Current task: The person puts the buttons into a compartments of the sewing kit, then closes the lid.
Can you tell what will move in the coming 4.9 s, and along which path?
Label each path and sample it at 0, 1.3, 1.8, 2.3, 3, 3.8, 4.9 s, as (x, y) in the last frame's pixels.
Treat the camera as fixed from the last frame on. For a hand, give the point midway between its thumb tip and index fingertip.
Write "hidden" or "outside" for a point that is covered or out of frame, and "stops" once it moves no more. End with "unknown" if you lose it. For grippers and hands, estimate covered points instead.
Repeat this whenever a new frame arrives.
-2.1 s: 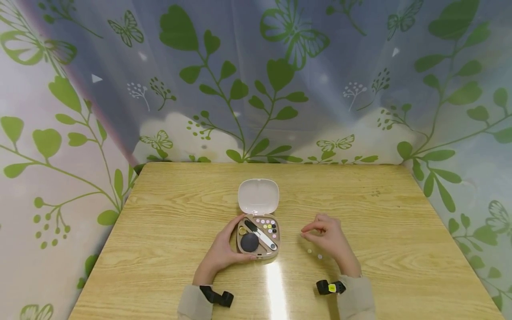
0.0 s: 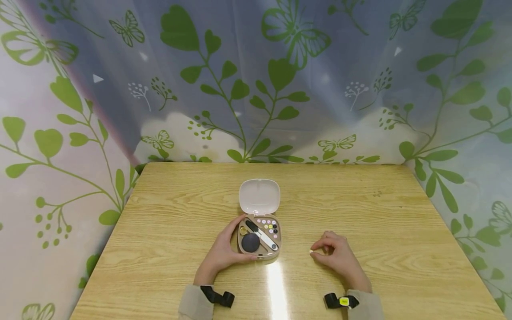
small cream button: (311, 252) (309, 248) (305, 243) (297, 236) (282, 225) (266, 221) (261, 221)
right hand: (309, 248) (308, 244) (304, 240) (297, 233) (283, 223) (267, 219) (261, 219)

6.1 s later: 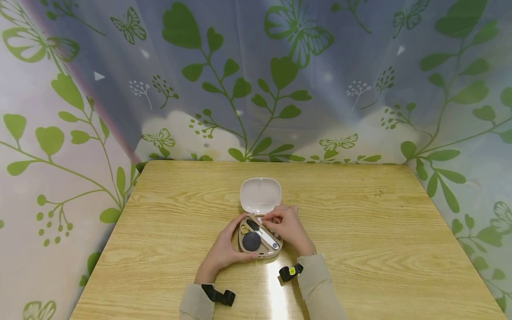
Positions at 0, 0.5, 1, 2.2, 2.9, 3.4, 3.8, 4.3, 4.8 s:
right hand: (262, 219) (262, 219) (262, 219) (291, 220) (311, 232) (317, 242) (317, 250) stops

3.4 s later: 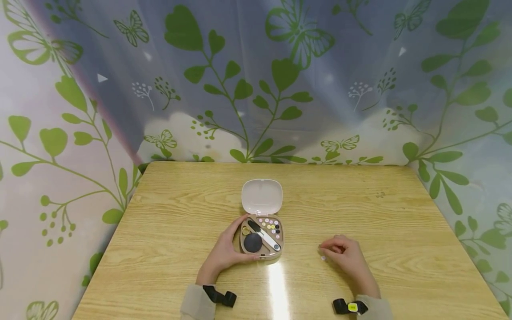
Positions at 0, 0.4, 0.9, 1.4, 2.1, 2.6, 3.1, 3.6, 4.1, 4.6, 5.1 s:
small white button: (323, 258) (323, 258) (323, 257) (322, 253) (318, 249) (311, 241) (303, 230) (292, 224) (279, 222) (268, 221) (267, 221)
right hand: (318, 244) (319, 251) (320, 252) (319, 250) (316, 245) (310, 238) (303, 229) (291, 222) (278, 220) (269, 220) (267, 220)

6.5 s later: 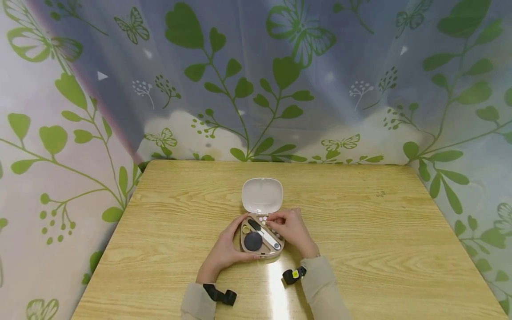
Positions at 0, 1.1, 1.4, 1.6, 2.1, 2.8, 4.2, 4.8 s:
right hand: (266, 219) (278, 210) (288, 201) (286, 193) (282, 189) (282, 193) (277, 208) (277, 214)

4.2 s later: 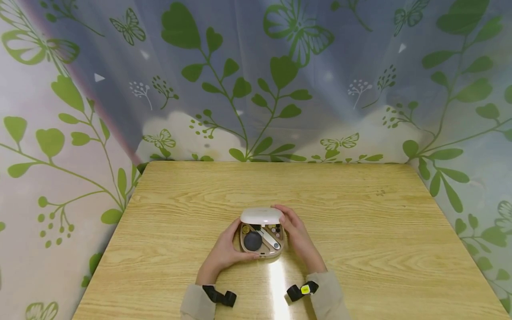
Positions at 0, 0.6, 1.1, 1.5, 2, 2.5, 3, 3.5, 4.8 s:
white sewing kit case with hinged lid: (262, 233) (262, 233) (262, 233) (262, 234) (261, 234) (262, 234) (262, 234) (262, 234) (270, 225)
right hand: (276, 208) (276, 214) (276, 222) (277, 226) (276, 228) (276, 229) (276, 229) (276, 228) (278, 223)

